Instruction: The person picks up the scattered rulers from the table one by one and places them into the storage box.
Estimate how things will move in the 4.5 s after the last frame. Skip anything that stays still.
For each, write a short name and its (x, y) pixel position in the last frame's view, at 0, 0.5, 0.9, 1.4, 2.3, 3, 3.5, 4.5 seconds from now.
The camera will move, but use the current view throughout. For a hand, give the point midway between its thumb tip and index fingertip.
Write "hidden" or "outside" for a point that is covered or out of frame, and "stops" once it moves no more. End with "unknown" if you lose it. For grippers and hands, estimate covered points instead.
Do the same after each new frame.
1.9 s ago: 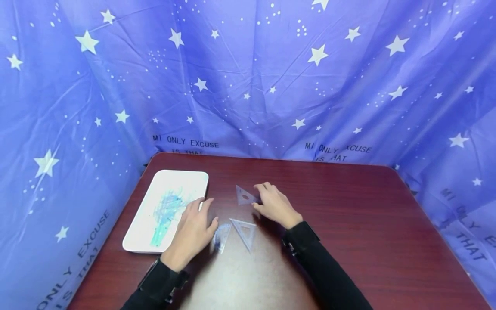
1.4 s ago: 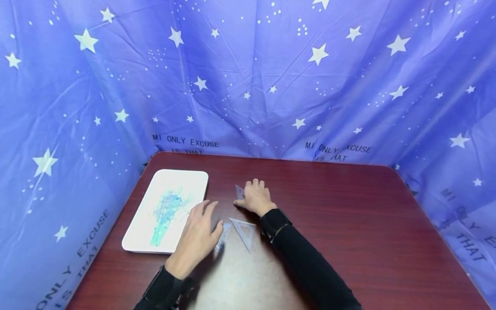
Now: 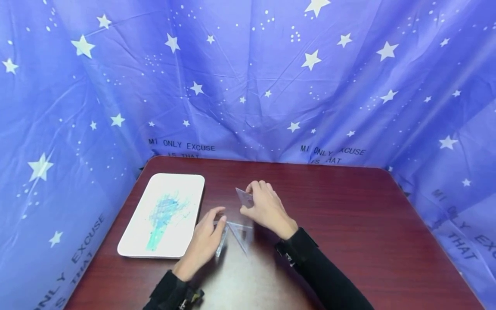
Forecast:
clear plastic triangle ruler: (246, 199) (237, 211) (241, 215) (235, 211) (179, 208) (173, 203) hidden hidden
left hand: (228, 212) (239, 213) (243, 217) (234, 207) (180, 202) (172, 204) (185, 186) (218, 199)
right hand: (249, 202) (240, 214) (243, 220) (253, 218) (296, 231) (299, 233) (289, 222) (241, 232)

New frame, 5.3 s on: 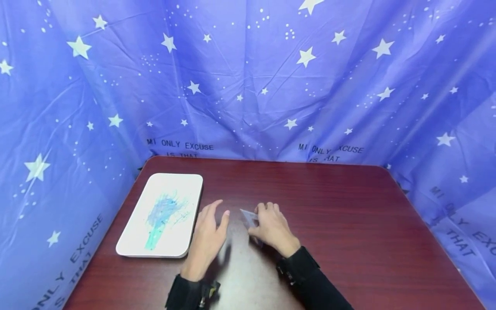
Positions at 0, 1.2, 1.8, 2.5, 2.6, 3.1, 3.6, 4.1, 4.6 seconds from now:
clear plastic triangle ruler: (251, 220) (248, 212) (230, 214) (179, 204) (175, 202) (170, 200) (169, 202) hidden hidden
left hand: (227, 207) (244, 213) (228, 207) (181, 195) (176, 196) (173, 199) (173, 200) (195, 190) (225, 206)
right hand: (257, 224) (252, 214) (270, 216) (298, 235) (301, 236) stops

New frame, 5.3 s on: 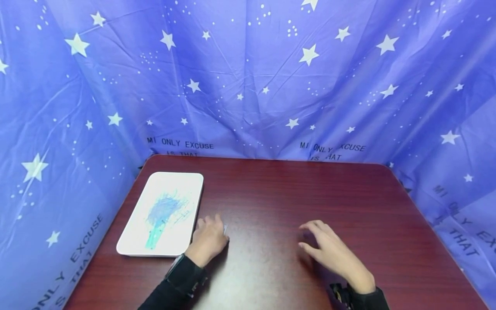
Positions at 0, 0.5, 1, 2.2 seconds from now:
clear plastic protractor: (222, 232) (222, 225) (222, 217) (176, 194)
left hand: (224, 230) (223, 232) (225, 221) (177, 196)

